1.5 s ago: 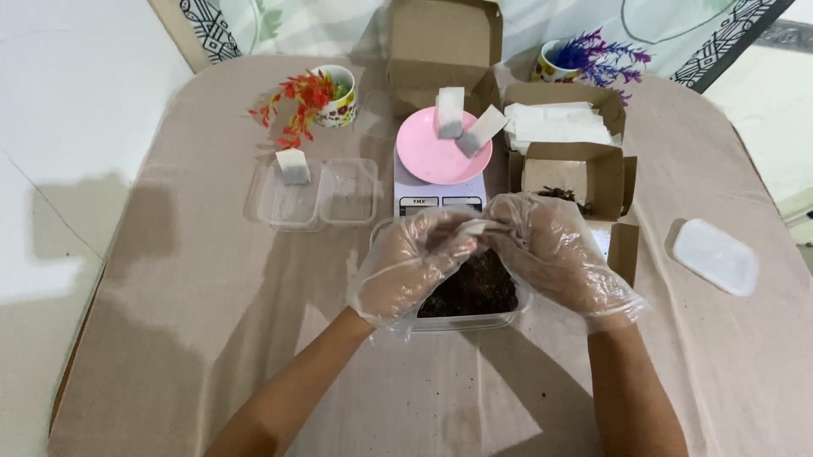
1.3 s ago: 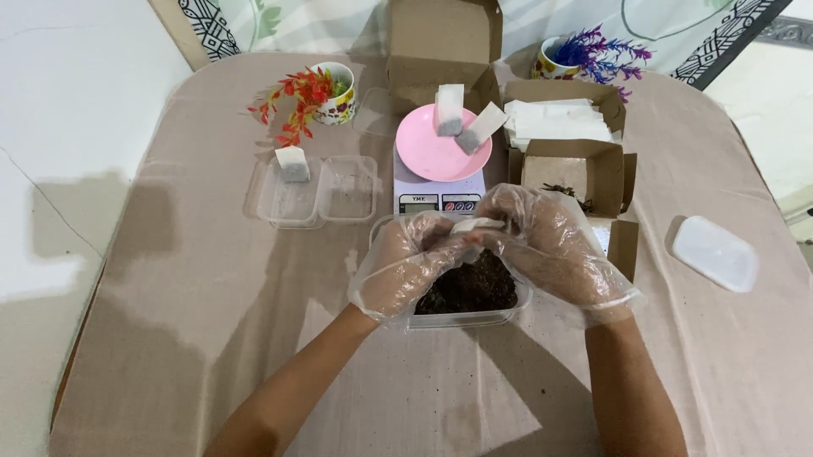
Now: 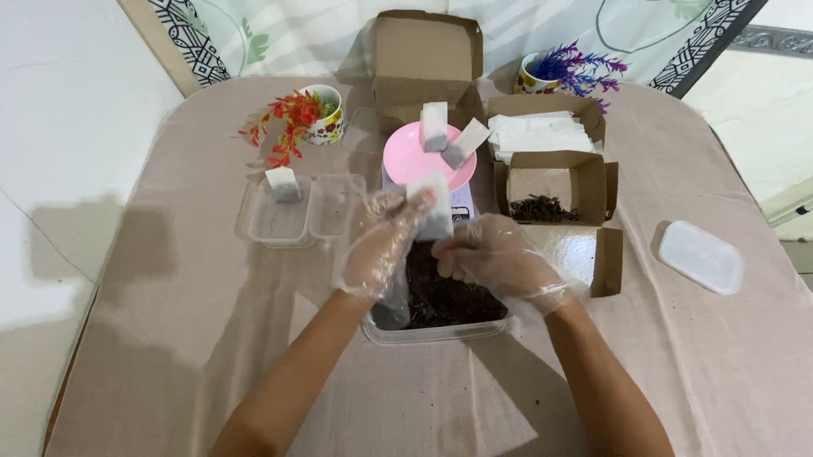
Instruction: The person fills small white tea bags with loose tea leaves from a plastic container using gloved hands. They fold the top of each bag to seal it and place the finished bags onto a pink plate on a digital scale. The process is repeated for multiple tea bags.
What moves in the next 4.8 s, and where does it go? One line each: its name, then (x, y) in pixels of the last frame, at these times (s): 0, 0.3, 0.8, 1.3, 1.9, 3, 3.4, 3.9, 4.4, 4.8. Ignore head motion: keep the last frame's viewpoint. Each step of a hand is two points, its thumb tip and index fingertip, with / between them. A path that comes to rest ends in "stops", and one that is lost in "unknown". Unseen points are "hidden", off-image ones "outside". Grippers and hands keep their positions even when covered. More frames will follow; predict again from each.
filled white tea bag: (431, 208) (461, 205) (447, 144) (409, 139) stops
filled white tea bag: (465, 143) (465, 143) (465, 143) (466, 145) (466, 147) (451, 187) (449, 185) (470, 183) (478, 193) (468, 201)
left hand: (391, 210)/(419, 193) (424, 190)/(447, 183) (445, 216)/(437, 220) (409, 210)/(405, 211) (419, 214)/(418, 208) (447, 192)/(444, 206) (445, 176)/(442, 193) (465, 179)/(461, 166) (466, 178)/(461, 154) (466, 193)/(458, 177)
right hand: (444, 256)/(435, 252) (469, 220)/(472, 194) (452, 128)/(456, 120) (406, 124)/(404, 119) (471, 137)/(487, 133) (452, 177)/(453, 162) (456, 171)/(477, 172) (486, 161)/(486, 150) (477, 167)/(477, 156) (477, 169)/(474, 170)

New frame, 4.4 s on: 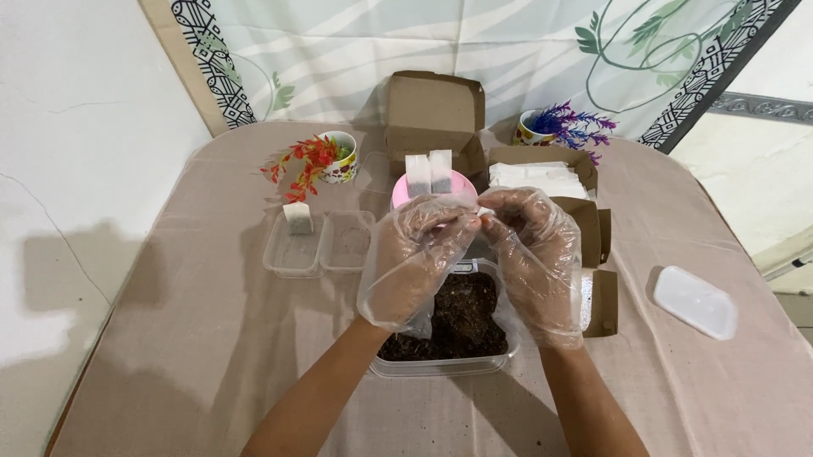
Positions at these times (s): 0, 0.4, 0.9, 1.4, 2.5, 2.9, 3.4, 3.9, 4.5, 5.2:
filled white tea bag: (478, 228) (468, 236) (483, 239) (481, 239) (468, 244) (468, 242) (476, 241) (471, 240) (473, 244) (468, 252)
left hand: (467, 215)/(463, 194) (467, 228)/(460, 213) (468, 226)/(465, 231) (469, 232)/(463, 227) (465, 228)/(455, 219) (467, 236)/(459, 227) (472, 243)/(466, 231) (478, 245)/(472, 231) (477, 244)/(468, 227) (458, 242)/(466, 222)
right hand: (477, 206)/(477, 196) (477, 207)/(475, 208) (490, 207)/(483, 217) (489, 213)/(482, 223) (478, 225)/(475, 214) (475, 235)/(476, 218) (477, 230)/(477, 219) (490, 222)/(483, 213) (480, 224)/(476, 227) (480, 232)/(481, 233)

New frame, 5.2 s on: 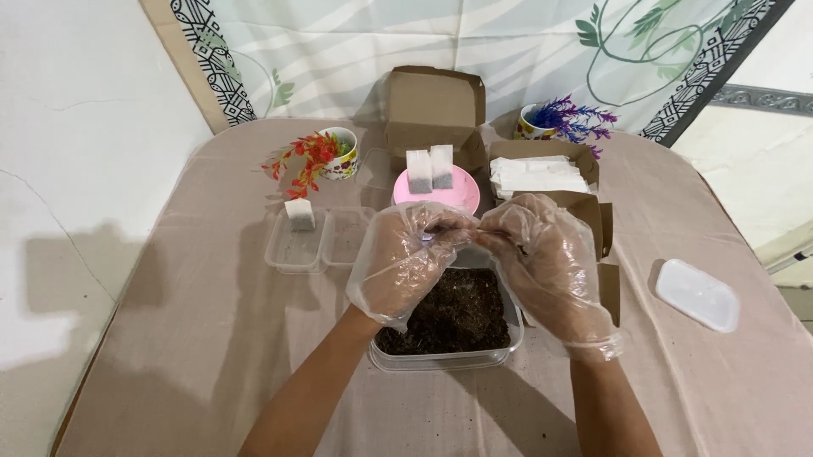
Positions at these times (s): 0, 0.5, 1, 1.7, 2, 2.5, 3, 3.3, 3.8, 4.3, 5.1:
filled white tea bag: (471, 244) (472, 240) (352, 199) (297, 212) (300, 216) stops
filled white tea bag: (442, 168) (442, 168) (442, 168) (442, 168) (442, 168) (446, 168) (449, 168) (461, 143) (467, 197) (462, 192) (471, 202)
left hand: (461, 235)/(470, 214) (481, 250)/(486, 245) (442, 286)/(439, 296) (422, 285)/(422, 294) (421, 286)/(421, 296) (415, 298)/(417, 306) (430, 304)/(423, 309) (437, 273)/(428, 272) (476, 227)/(469, 195) (472, 205)/(468, 234) (451, 195)/(454, 196)
right hand: (483, 225)/(485, 226) (484, 225)/(492, 230) (362, 182)/(368, 186) (302, 203)/(302, 199) (306, 199)/(309, 192) (408, 144)/(405, 139) (456, 152)/(458, 148) (468, 133)/(469, 132) (478, 175)/(478, 176) (475, 212)/(477, 203) (497, 182)/(508, 183)

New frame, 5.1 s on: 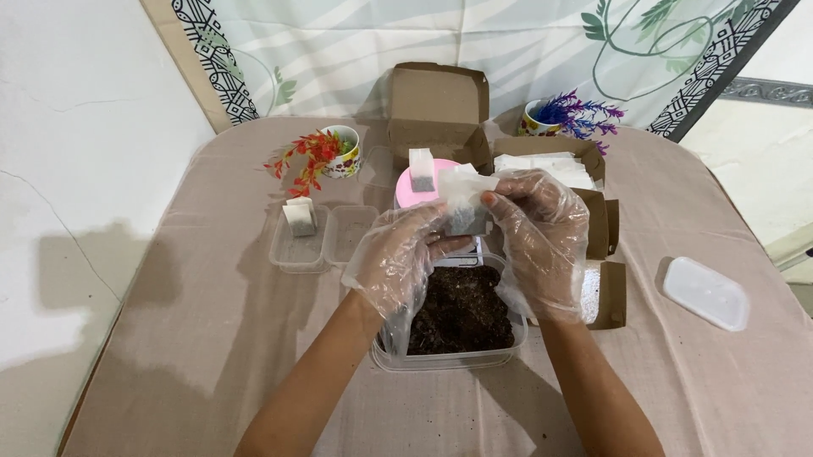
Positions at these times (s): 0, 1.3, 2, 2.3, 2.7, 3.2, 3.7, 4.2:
filled white tea bag: (465, 203) (454, 206) (458, 212) (453, 209) (458, 220) (460, 224) (464, 226) (467, 230)
left hand: (445, 196)/(449, 197) (452, 216)/(461, 208) (449, 206)/(456, 204) (450, 208)/(457, 202) (462, 212)/(467, 202) (464, 221)/(468, 205) (469, 227)/(473, 205) (458, 231)/(462, 206)
right hand: (490, 183)/(502, 184) (467, 200)/(479, 188) (433, 228)/(448, 211) (449, 212)/(465, 198) (458, 201)/(458, 211) (480, 206)/(474, 202) (468, 215)/(474, 208) (468, 214)/(469, 203)

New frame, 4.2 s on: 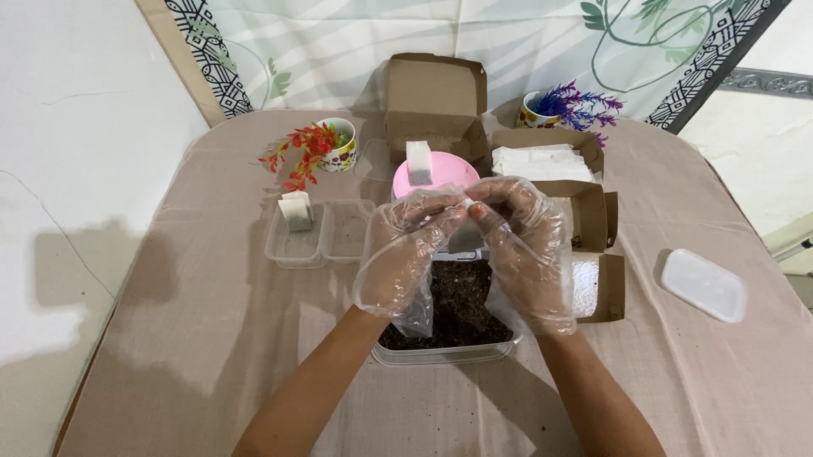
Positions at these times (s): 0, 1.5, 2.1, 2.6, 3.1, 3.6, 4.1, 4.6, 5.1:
left hand: (455, 223)/(459, 198) (473, 224)/(461, 205) (462, 218)/(457, 204) (467, 245)/(459, 212) (468, 236)/(457, 217) (463, 227)/(454, 209) (460, 220)/(455, 210) (463, 228)/(458, 210) (480, 249)/(477, 242)
right hand: (465, 206)/(467, 195) (467, 205)/(462, 205) (474, 201)/(465, 202) (461, 218)/(461, 206) (465, 210)/(465, 201) (472, 204)/(469, 204) (478, 197)/(478, 207) (468, 215)/(476, 221) (468, 211)/(480, 220)

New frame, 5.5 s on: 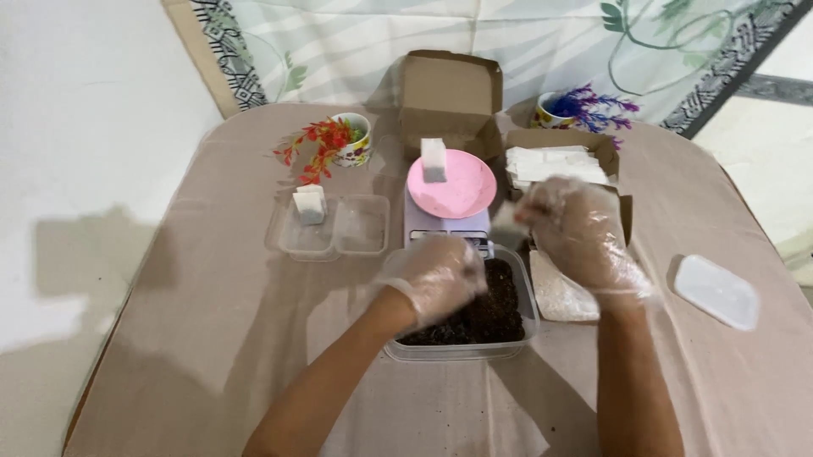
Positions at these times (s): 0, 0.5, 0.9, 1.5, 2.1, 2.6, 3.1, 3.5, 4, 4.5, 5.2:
filled white tea bag: (511, 222) (348, 198) (316, 211) (317, 214) (308, 213) (318, 209) stops
left hand: (486, 287)/(484, 285) (469, 318)/(445, 325) (448, 301)/(435, 307) (451, 296)/(439, 301) (450, 293)/(438, 299) (450, 291)/(439, 298) (460, 258)/(453, 268) (466, 259)/(463, 261) (513, 254)/(484, 272) (500, 255)/(478, 273) (498, 254)/(484, 268)
right hand: (514, 212)/(525, 219) (355, 191)/(361, 194) (316, 208)/(318, 201) (316, 204)/(320, 194) (306, 232)/(314, 178) (320, 206)/(326, 170) (468, 226)/(463, 226) (556, 171)/(547, 167) (543, 185)/(550, 168) (552, 155)/(561, 148) (578, 126)/(577, 124)

